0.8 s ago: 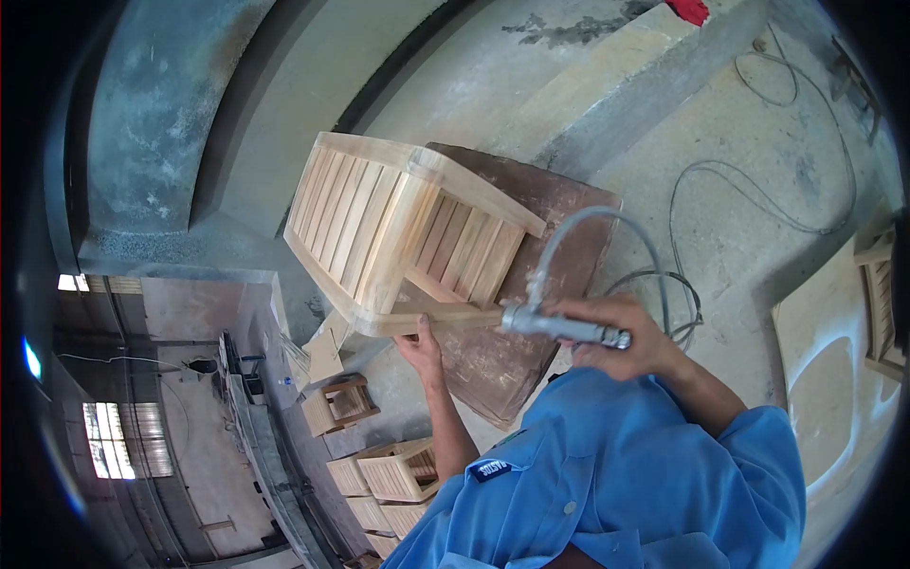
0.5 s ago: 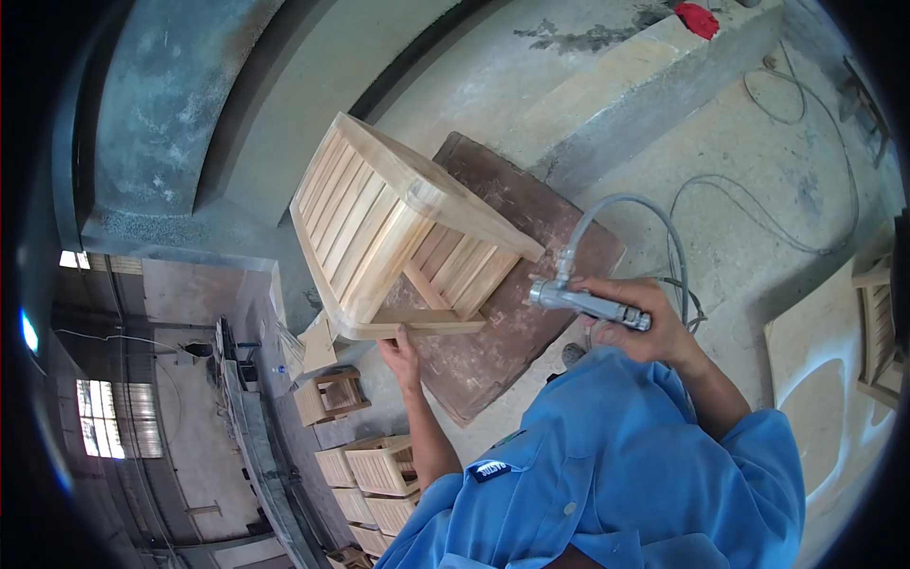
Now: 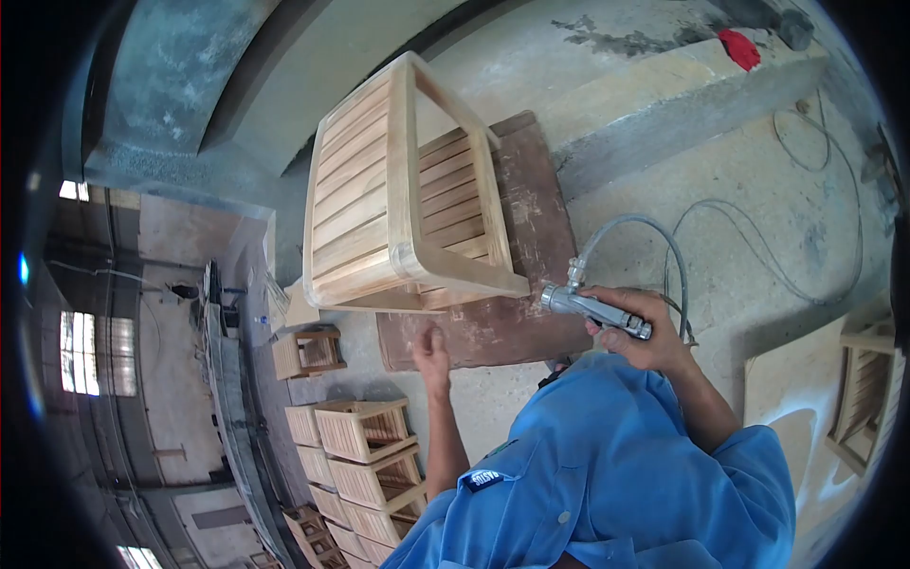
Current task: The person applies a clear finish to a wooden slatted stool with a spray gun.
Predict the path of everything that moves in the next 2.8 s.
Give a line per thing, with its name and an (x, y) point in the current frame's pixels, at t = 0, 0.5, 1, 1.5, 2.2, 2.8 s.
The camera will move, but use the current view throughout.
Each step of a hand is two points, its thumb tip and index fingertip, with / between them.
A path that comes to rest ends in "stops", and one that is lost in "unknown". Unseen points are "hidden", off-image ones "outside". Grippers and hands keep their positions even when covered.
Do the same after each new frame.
wooden slatted stool: (405, 199) (404, 197) (424, 200) (402, 239) (370, 290) (370, 290)
metal spray gun with hose: (590, 307) (574, 262) (660, 202) (583, 299) (485, 345) (528, 291)
reddish-brown turntable board: (476, 256) (482, 250) (494, 256) (477, 283) (426, 332) (426, 332)
left hand: (436, 331)/(427, 322) (454, 341)/(439, 330) (433, 344)/(420, 336) (427, 369)/(419, 359) (506, 475)/(504, 470) (500, 470)/(500, 465)
right hand: (600, 337)/(586, 292) (583, 293)/(565, 252) (665, 220)/(659, 190) (581, 314)/(579, 293) (483, 358)/(482, 339) (516, 299)/(524, 280)

